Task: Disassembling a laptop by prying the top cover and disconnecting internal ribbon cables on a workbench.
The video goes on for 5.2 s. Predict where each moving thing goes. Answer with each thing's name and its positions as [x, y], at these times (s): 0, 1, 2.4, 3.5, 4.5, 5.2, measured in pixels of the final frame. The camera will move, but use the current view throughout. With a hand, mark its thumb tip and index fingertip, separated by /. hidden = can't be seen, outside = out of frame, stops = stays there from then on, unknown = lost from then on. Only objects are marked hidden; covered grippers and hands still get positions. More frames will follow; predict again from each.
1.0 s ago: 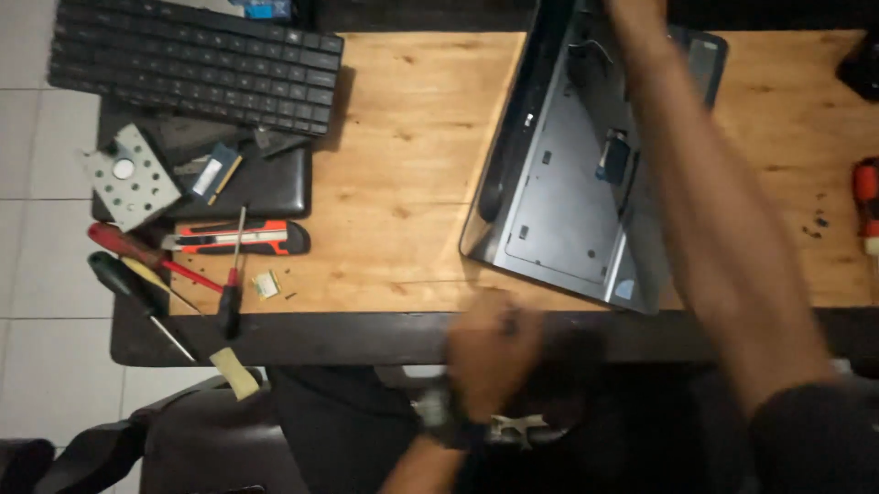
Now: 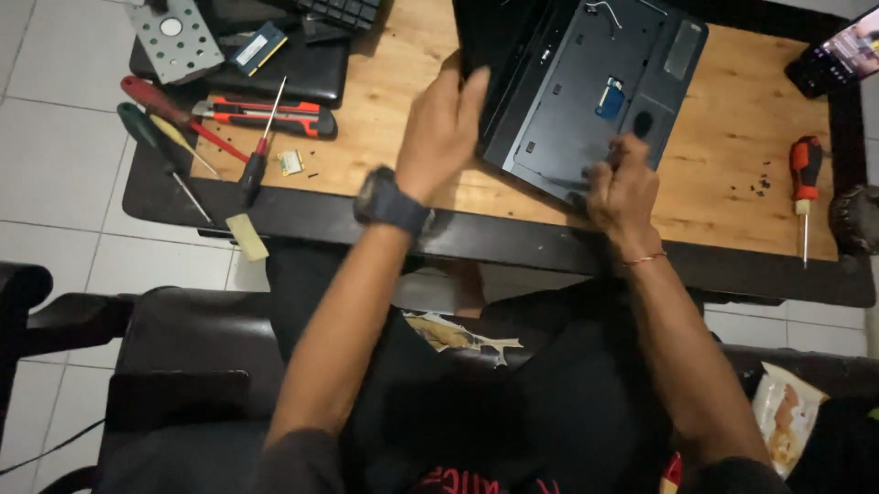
open dark gray laptop: [584, 82] [584, 94] [579, 98] [581, 99] [575, 94] [566, 98]
left hand: [481, 75]/[470, 63] [458, 200]/[467, 198] [474, 174]/[477, 184] stops
right hand: [603, 163]/[607, 140] [509, 155]/[505, 138] [498, 146]/[499, 129] [499, 147]/[499, 130] [493, 128]/[516, 143] [503, 128]/[520, 128]

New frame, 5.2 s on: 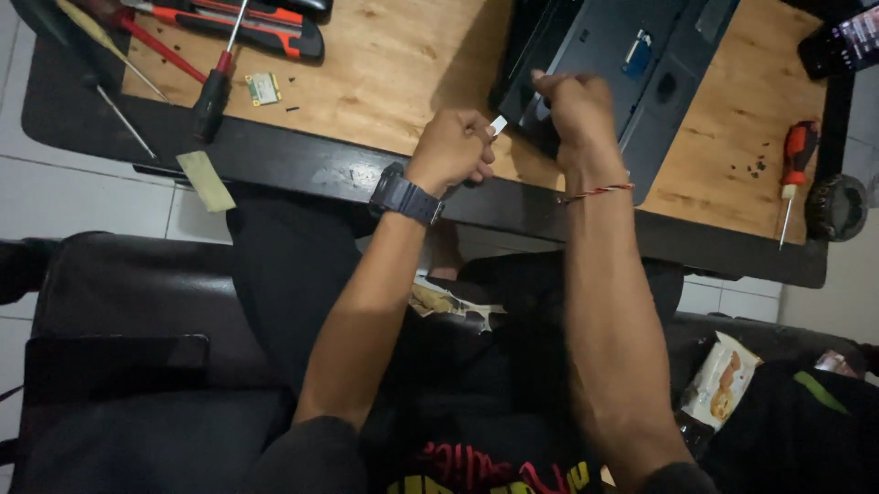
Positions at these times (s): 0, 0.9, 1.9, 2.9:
open dark gray laptop: [614, 48] [625, 42] stops
right hand: [536, 75]/[550, 78] [535, 104]/[550, 83] stops

